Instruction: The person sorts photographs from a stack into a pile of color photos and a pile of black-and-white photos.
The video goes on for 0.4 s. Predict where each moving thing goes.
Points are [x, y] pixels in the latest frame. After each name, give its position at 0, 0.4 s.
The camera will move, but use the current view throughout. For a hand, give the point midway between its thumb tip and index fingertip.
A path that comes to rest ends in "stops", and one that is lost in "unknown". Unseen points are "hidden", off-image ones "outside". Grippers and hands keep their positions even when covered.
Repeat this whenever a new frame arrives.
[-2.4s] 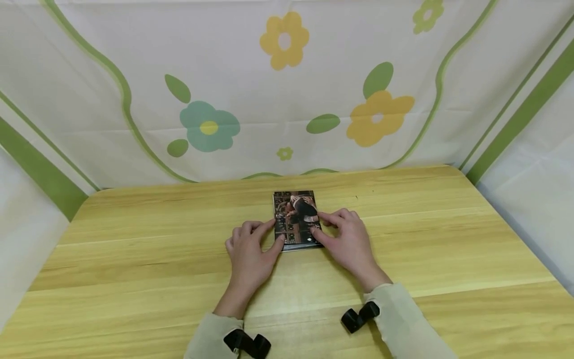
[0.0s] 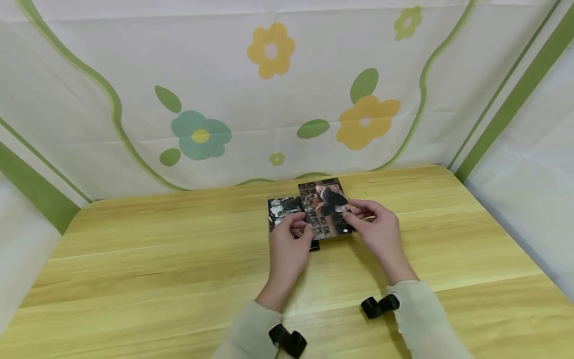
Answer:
color photo in brown tones: [325, 207] [352, 210]
left hand: [309, 223] [340, 225]
right hand: [347, 209] [372, 207]

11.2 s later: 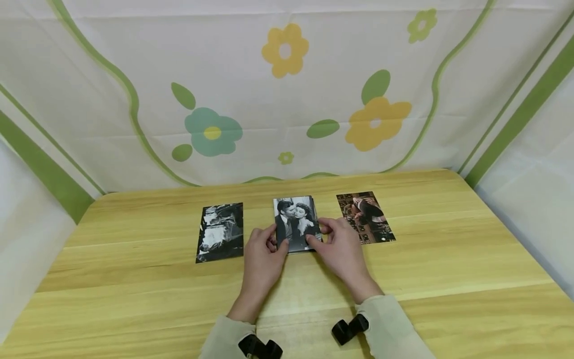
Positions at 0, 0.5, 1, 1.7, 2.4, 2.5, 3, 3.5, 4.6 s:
black-and-white photo of a couple: [297, 223] [297, 223] [297, 222] [298, 217] [294, 213] [294, 212] [277, 215] [243, 216] [219, 232]
left hand: [281, 235] [281, 235] [281, 233] [278, 229] [273, 223] [272, 224] [254, 224] [218, 226] [196, 243]
right hand: [314, 231] [314, 230] [314, 229] [315, 222] [317, 217] [316, 218] [298, 223] [262, 222] [239, 237]

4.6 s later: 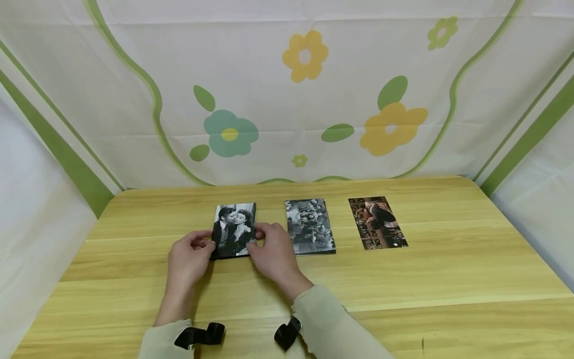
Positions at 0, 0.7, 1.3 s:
left hand: [210, 241] [211, 239] [251, 228]
right hand: [252, 236] [249, 236] [312, 219]

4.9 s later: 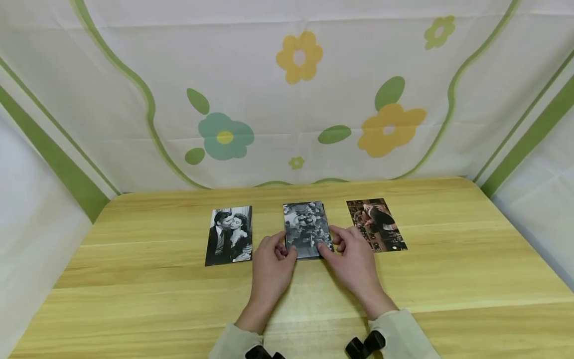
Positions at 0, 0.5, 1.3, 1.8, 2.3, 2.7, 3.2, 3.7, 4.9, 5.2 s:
black-and-white photo of a crowd: [308, 229] [306, 229] [307, 230] [306, 230] [307, 230] [307, 229] [307, 229] [306, 227] [305, 219] [304, 217]
left hand: [290, 242] [289, 242] [288, 241] [288, 242] [289, 242] [287, 241] [286, 242] [287, 241] [284, 231] [281, 230]

